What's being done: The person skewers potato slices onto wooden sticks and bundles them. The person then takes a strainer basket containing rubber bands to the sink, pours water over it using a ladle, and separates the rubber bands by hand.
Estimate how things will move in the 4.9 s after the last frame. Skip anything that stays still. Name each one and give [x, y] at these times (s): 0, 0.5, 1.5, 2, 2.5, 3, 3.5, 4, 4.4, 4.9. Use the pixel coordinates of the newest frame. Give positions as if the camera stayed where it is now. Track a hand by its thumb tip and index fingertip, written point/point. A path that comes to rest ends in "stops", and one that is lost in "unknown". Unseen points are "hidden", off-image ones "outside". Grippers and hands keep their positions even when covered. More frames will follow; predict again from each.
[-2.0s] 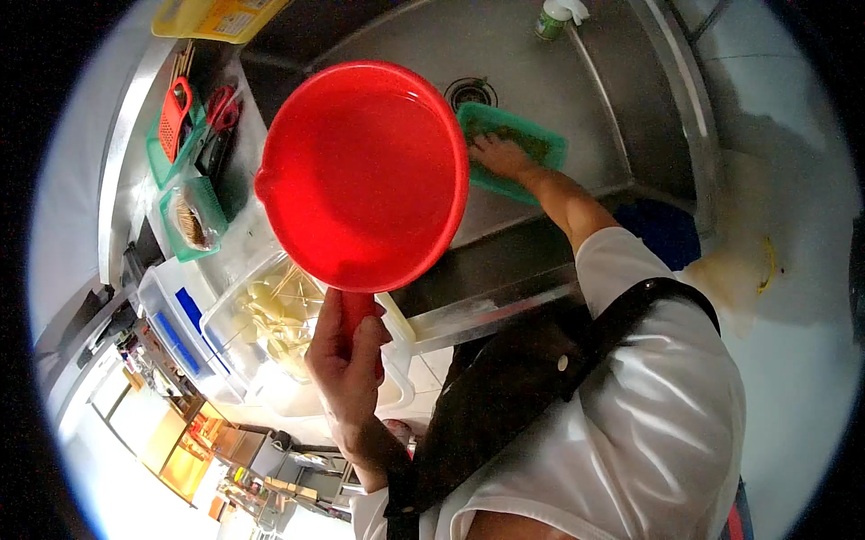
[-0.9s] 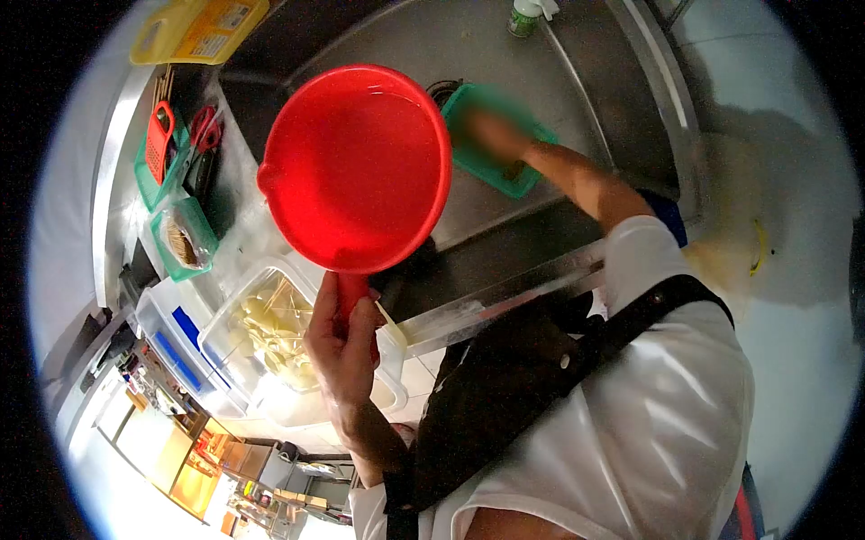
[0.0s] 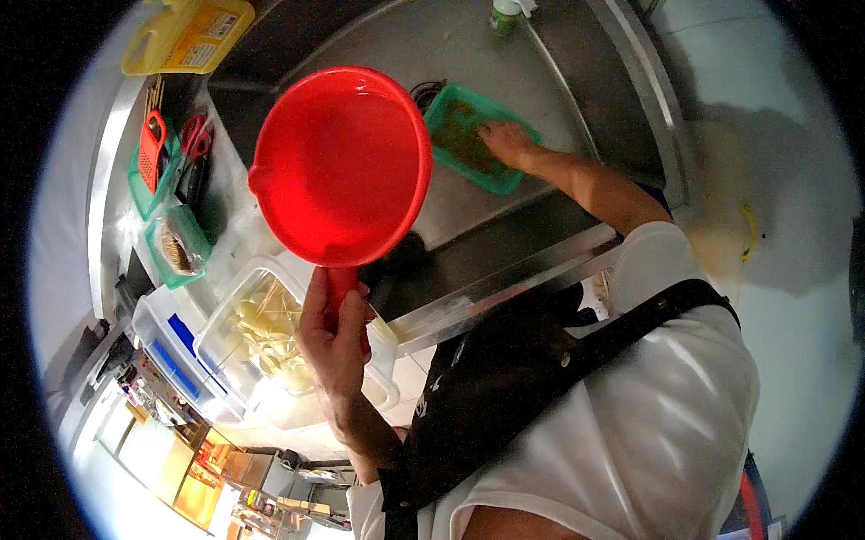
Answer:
red plastic ladle: [342, 170] [341, 174] [330, 177] [330, 178] [334, 182] [339, 175] [334, 176] [340, 164] [351, 162] [427, 157]
pile of yellow rubber bands: [472, 138] [472, 135] [465, 146] [462, 145] [462, 139] [475, 144] [469, 131] [470, 144] [471, 142] [491, 147]
left hand: [354, 292]/[328, 259] [357, 293]/[330, 260] [343, 296]/[320, 262] [344, 295]/[321, 262] [347, 295]/[323, 264] [348, 290]/[324, 258] [346, 291]/[323, 260] [349, 280]/[323, 247] [349, 272]/[328, 239] [405, 240]/[391, 200]
right hand: [488, 140]/[483, 133] [487, 146]/[478, 132] [459, 135]/[454, 122] [457, 133]/[454, 118] [459, 143]/[454, 132] [437, 147]/[424, 138] [470, 149]/[466, 139] [462, 121]/[467, 114] [470, 130]/[461, 123] [470, 134]/[468, 138]

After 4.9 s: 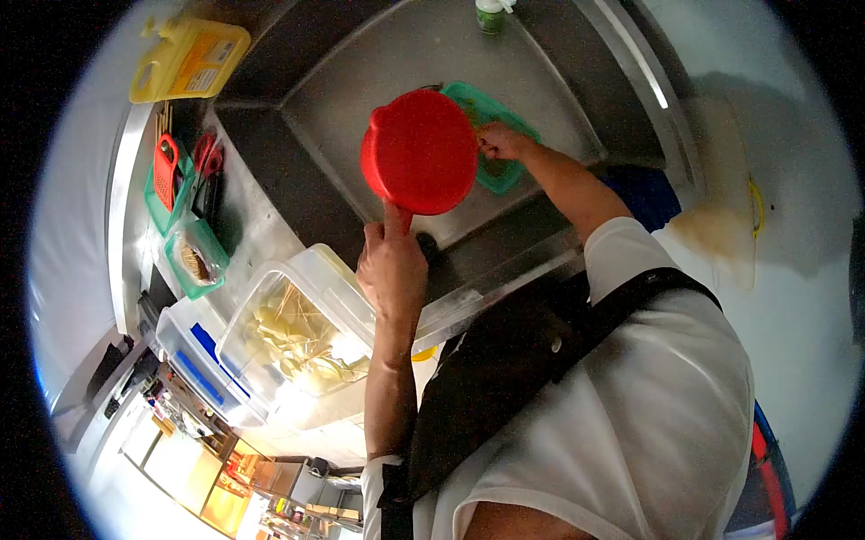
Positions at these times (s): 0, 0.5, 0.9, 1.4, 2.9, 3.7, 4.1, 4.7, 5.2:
red plastic ladle: [419, 155] [424, 146] [413, 131] [416, 134] [364, 130] [314, 176] [320, 203] [255, 420] [383, 447]
green strainer basket: [488, 136] [488, 136] [488, 136] [499, 141] [490, 144] [485, 151] [488, 149] [465, 168] [479, 187]
pile of yellow rubber bands: [488, 146] [488, 146] [490, 152] [494, 138] [481, 152] [488, 143] [483, 144] [464, 157] hidden
left hand: [405, 236]/[388, 198] [405, 229]/[396, 186] [404, 226]/[381, 181] [403, 234]/[384, 187] [373, 240]/[344, 205] [349, 286]/[315, 260] [356, 317]/[324, 291] [322, 473]/[309, 453] [409, 451]/[407, 447]
right hand: [469, 132]/[467, 137] [464, 135]/[458, 137] [467, 132]/[462, 138] [492, 145]/[485, 134] [476, 154]/[465, 143] [466, 163]/[452, 156] [495, 158]/[482, 142] [466, 154]/[452, 147] [465, 141]/[458, 127]

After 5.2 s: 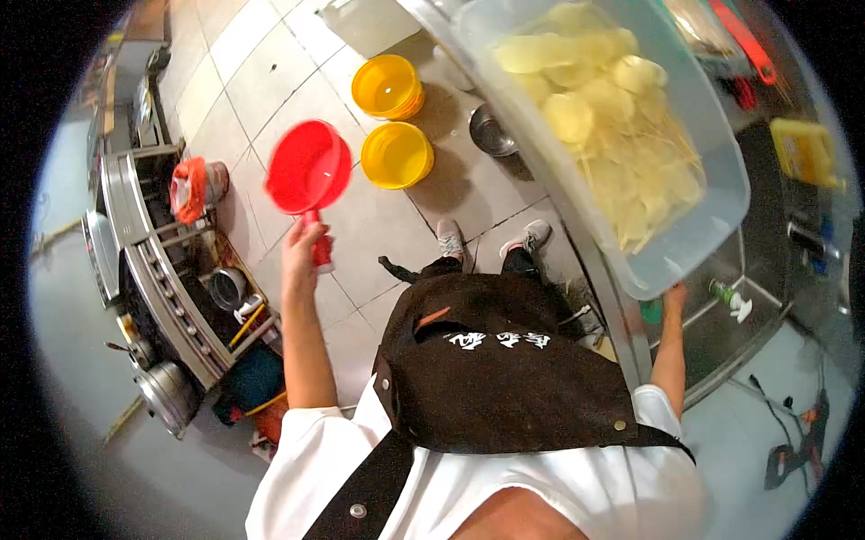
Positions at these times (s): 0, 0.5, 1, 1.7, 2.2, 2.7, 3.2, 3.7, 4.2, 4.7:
red plastic ladle: [309, 171] [377, 160] [397, 154] [351, 160] [399, 100] [742, 313] [731, 340] [735, 330] [737, 298] [733, 288]
green strainer basket: [653, 309] [653, 309] [653, 309] [653, 309] [653, 309] [644, 276] [679, 285] [686, 295] [668, 280] [677, 289]
pile of yellow rubber bands: hidden hidden hidden hidden [661, 280] [661, 280] [685, 286] [691, 295] [680, 282] [696, 298]
left hand: [321, 223]/[318, 213] [382, 180]/[380, 178] [394, 170]/[391, 169] [357, 199]/[351, 186] [356, 242]/[343, 190] [690, 379]/[706, 324] [703, 347]/[724, 330] [711, 331]/[731, 323] [715, 315]/[730, 294] [710, 313]/[726, 287]
right hand: [663, 275]/[670, 269] [679, 308]/[679, 309] [687, 332]/[684, 335] [658, 284]/[658, 281] [659, 289]/[662, 282] [647, 311]/[651, 307] [672, 303]/[673, 302] [677, 288]/[673, 278] stops

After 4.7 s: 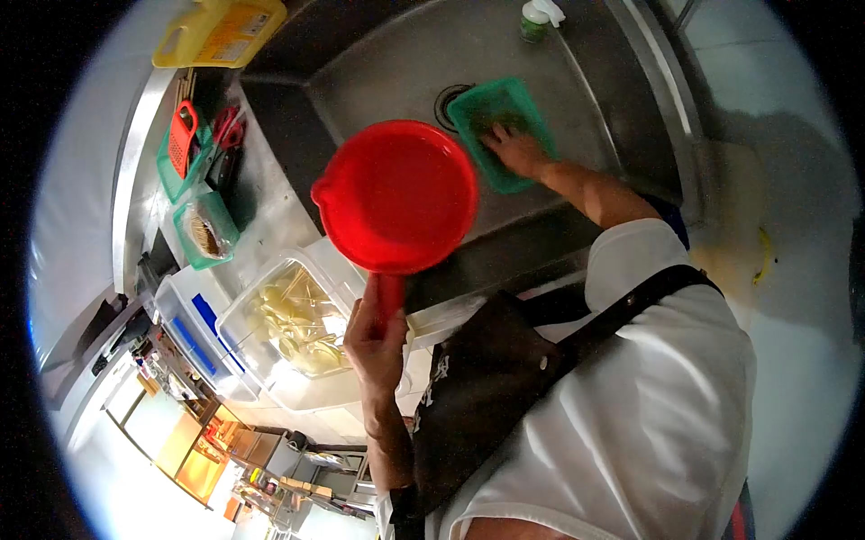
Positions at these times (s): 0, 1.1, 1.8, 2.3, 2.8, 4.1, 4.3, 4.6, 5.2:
red plastic ladle: [397, 201] [398, 185] [398, 183] [418, 182] [457, 176] [387, 197] [387, 197] [385, 202] [423, 191]
pile of yellow rubber bands: [497, 127] [484, 131] [488, 137] [505, 141] [505, 141] [493, 150] [494, 147] [491, 152] [505, 143]
left hand: [397, 315]/[373, 277] [398, 303]/[375, 263] [398, 302]/[373, 262] [408, 292]/[388, 251] [437, 262]/[434, 219] [392, 309]/[367, 274] [394, 306]/[367, 272] [394, 314]/[367, 278] [412, 294]/[398, 250]
right hand: [496, 146]/[486, 130] [484, 110]/[484, 95] [464, 136]/[453, 124] [499, 140]/[488, 133] [480, 157]/[468, 154] [499, 144]/[485, 133] [508, 162]/[488, 145] [482, 134]/[469, 112] [497, 156]/[488, 146]

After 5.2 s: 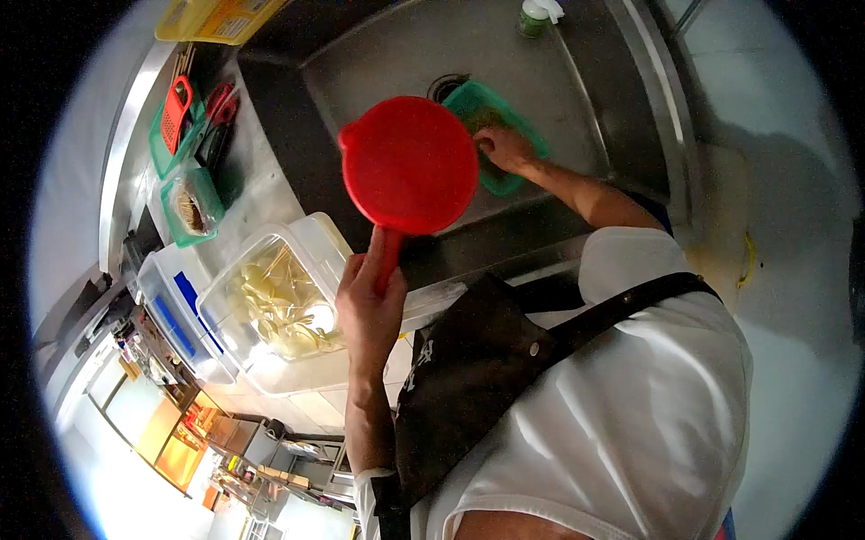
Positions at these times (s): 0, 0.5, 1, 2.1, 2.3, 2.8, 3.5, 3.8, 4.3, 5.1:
red plastic ladle: [409, 167] [442, 155] [315, 239] [374, 372] [378, 343] [374, 349] [366, 361] stops
green strainer basket: [493, 135] [493, 135] [486, 139] hidden hidden hidden [478, 116] [451, 95] [411, 189] [434, 191]
pile of yellow rubber bands: [487, 128] [487, 128] [473, 147] hidden hidden hidden [458, 137] [441, 118] [397, 277] [431, 321]
left hand: [393, 274]/[381, 228] [416, 251]/[416, 207] [351, 359]/[317, 323] [393, 365]/[393, 364] [393, 340]/[392, 337] [384, 336]/[386, 332] [389, 382]/[390, 375] [290, 430]/[280, 420] [419, 257]/[404, 216] [420, 252]/[403, 216]
right hand: [486, 145]/[478, 135] [474, 148]/[471, 152] [481, 141]/[470, 123] [505, 159]/[506, 144] [532, 159]/[533, 138] [530, 133]/[537, 104] [502, 128]/[513, 130] [495, 111]/[513, 108] [483, 182]/[494, 160] [386, 208]/[348, 191]

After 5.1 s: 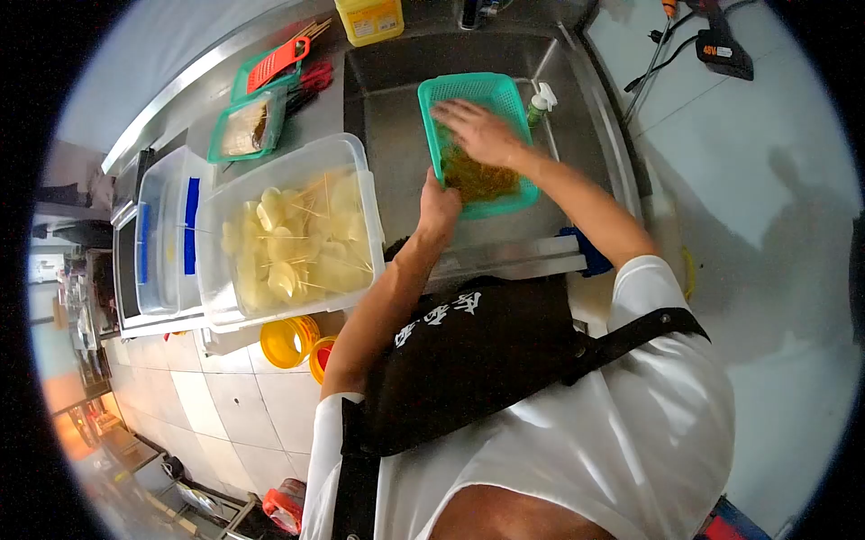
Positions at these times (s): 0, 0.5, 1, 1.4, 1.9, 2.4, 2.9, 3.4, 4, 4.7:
green strainer basket: [477, 144] [450, 128] [442, 119] [436, 112] [445, 107] [455, 111] [457, 110] [462, 106] [471, 105] [474, 108]
pile of yellow rubber bands: [478, 173] [446, 163] [447, 157] [441, 159] [451, 160] [458, 152] [455, 142] [468, 135] [480, 136] [482, 132]
left hand: [449, 191]/[445, 164] [439, 175]/[430, 145] [436, 168]/[426, 143] [435, 162]/[423, 135] [426, 132]/[425, 130] [432, 134]/[433, 130] [432, 133]/[436, 129] [453, 161]/[442, 135] [461, 165]/[449, 131] [461, 168]/[450, 135]
right hand: [450, 136]/[437, 114] [461, 160]/[443, 136] [468, 149]/[449, 134] [454, 156]/[442, 136] [433, 159]/[430, 141] [429, 128]/[437, 129] [443, 102]/[450, 99] [460, 111]/[454, 107] [452, 98]/[447, 93] [472, 95]/[472, 93]

